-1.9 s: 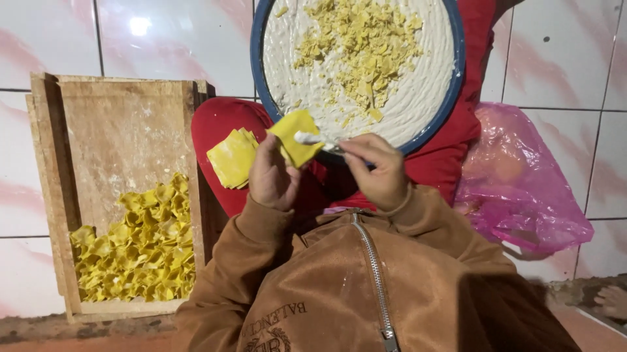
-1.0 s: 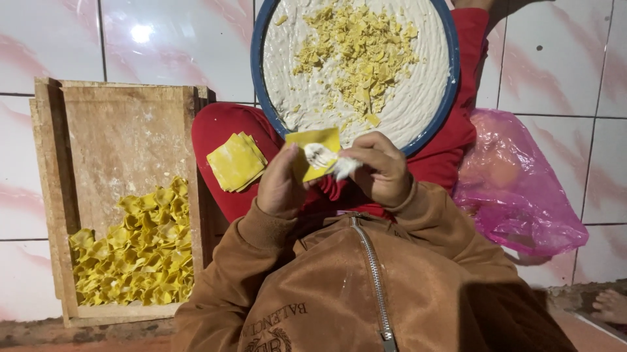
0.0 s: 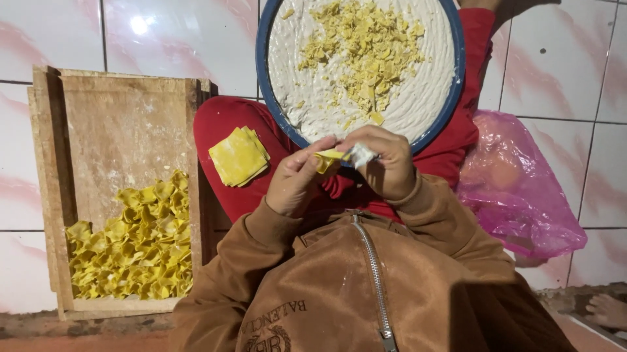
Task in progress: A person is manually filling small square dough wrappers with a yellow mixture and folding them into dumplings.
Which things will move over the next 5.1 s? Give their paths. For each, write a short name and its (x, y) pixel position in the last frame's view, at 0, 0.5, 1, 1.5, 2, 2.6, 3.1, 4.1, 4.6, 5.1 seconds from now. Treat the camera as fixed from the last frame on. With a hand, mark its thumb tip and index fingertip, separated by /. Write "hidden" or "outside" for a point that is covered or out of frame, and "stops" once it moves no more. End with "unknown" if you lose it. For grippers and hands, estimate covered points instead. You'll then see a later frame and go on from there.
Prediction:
metal fork: (363, 154) (369, 150) (366, 146) (348, 148) (351, 145) (375, 135) (396, 156) (390, 155) (382, 149) (350, 142)
yellow square dough wrapper: (330, 159) (332, 159) (334, 164) (329, 155) (226, 162) (151, 183) hidden hidden hidden hidden
yellow square dough wrapper: (239, 156) (239, 156) (239, 156) (239, 156) (239, 156) (239, 156) (236, 149) (205, 152) (256, 143) (318, 139)
left hand: (320, 154)/(330, 138) (322, 157)/(326, 144) (326, 160)/(329, 149) (323, 161)/(322, 142) (239, 158)/(227, 152) (158, 175)/(155, 180) (259, 170)/(255, 172) (177, 161)/(183, 161) (238, 149)/(241, 144) (295, 131)/(312, 125)
right hand: (340, 147)/(336, 150) (342, 157)/(344, 140) (348, 148)/(347, 151) (333, 151)/(332, 145) (335, 149)/(329, 150) (365, 141)/(364, 145) (407, 153)/(403, 155) (391, 152)/(390, 153) (383, 153)/(381, 155) (353, 146)/(347, 140)

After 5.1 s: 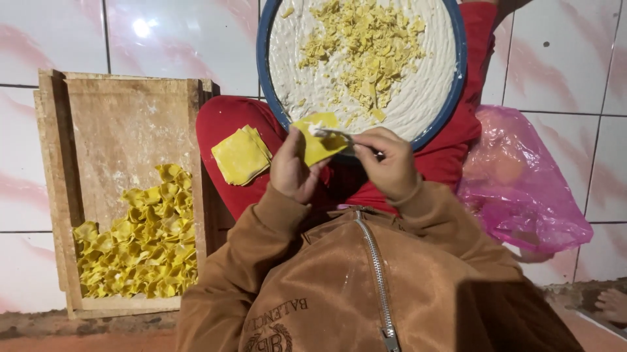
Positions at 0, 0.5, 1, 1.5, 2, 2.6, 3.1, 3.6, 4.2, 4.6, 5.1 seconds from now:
metal fork: (351, 140) (345, 145) (349, 150) (348, 159) (351, 155) (362, 146) (356, 168) (369, 147) (370, 132) (363, 141) (335, 146)
yellow square dough wrapper: (318, 138) (299, 130) (315, 138) (330, 146) (334, 165) (333, 160) (336, 162) (338, 162) (348, 164) (345, 157) (329, 158)
left hand: (295, 130)/(313, 124) (273, 121)/(292, 109) (288, 127)/(312, 118) (308, 127)/(329, 129) (328, 143)/(349, 166) (334, 155)/(343, 144) (337, 161)/(337, 147) (326, 159)/(330, 149) (336, 164)/(335, 152) (336, 162)/(336, 151) (331, 164)/(329, 147)
right hand: (354, 144)/(347, 138) (364, 152)/(359, 146) (359, 154)/(358, 155) (345, 152)/(349, 152) (340, 157)/(341, 148) (347, 147)/(349, 144) (341, 160)/(341, 161) (359, 155)/(355, 153) (354, 146)/(355, 148) (341, 163)/(351, 145) (348, 158)/(335, 154)

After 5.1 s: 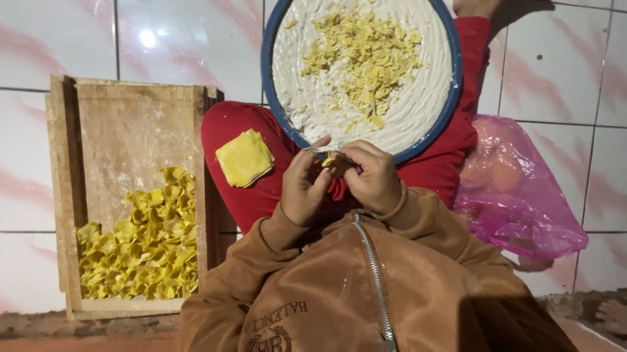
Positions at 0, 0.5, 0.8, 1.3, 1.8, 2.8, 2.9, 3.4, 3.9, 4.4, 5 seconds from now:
metal fork: (335, 150) (370, 147) (371, 149) (373, 150) (362, 153) (364, 157) (360, 154) (346, 153) (330, 148) (347, 146) (332, 151)
yellow square dough wrapper: (329, 159) (155, 189) (137, 189) hidden hidden hidden hidden hidden hidden hidden hidden
yellow square dough wrapper: (244, 158) (244, 158) (244, 158) (244, 158) (240, 153) (225, 149) (229, 149) (271, 139) (306, 142) (263, 138) (291, 144)
left hand: (331, 166)/(329, 150) (168, 170)/(164, 173) (144, 179)/(140, 184) (231, 169)/(231, 165) (255, 165)/(252, 166) (190, 160)/(211, 145) (213, 157)/(211, 148) (257, 139)/(258, 143) (286, 132)/(303, 125) (235, 134)/(254, 121) (264, 133)/(284, 123)
right hand: (348, 161)/(335, 157) (362, 153)/(358, 159) (361, 154)/(359, 161) (378, 156)/(375, 150) (370, 158)/(363, 159) (361, 156)/(360, 158) (359, 154)/(360, 154) (353, 155)/(348, 151) (341, 153)/(336, 149) (354, 151)/(351, 149) (343, 156)/(338, 149)

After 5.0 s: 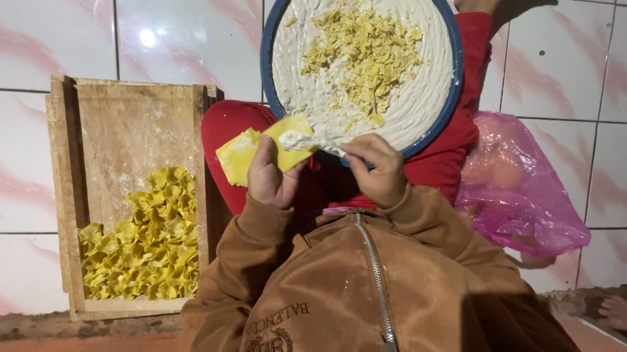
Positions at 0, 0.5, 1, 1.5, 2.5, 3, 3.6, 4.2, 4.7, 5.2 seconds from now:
metal fork: (333, 149) (365, 149) (338, 160) (355, 151) (360, 156) (365, 147) (344, 153) (371, 145) stops
yellow square dough wrapper: (292, 142) (299, 138) (329, 159) (324, 155) (337, 167) (340, 162) (338, 161) (209, 159) (134, 184) hidden
left hand: (265, 131)/(285, 120) (274, 134)/(294, 124) (318, 142)/(339, 155) (320, 155)/(334, 142) (330, 169)/(332, 156) (335, 164)/(333, 150) (331, 168)/(330, 152) (219, 160)/(213, 151) (136, 182)/(132, 186) (210, 170)/(210, 166)
right hand: (344, 154)/(339, 146) (353, 152)/(357, 143) (339, 149)/(336, 149) (351, 146)/(348, 147) (357, 163)/(354, 161) (342, 175)/(350, 157) (342, 154)/(343, 155) (360, 148)/(357, 145) (360, 148)/(359, 148) (375, 148)/(371, 140)

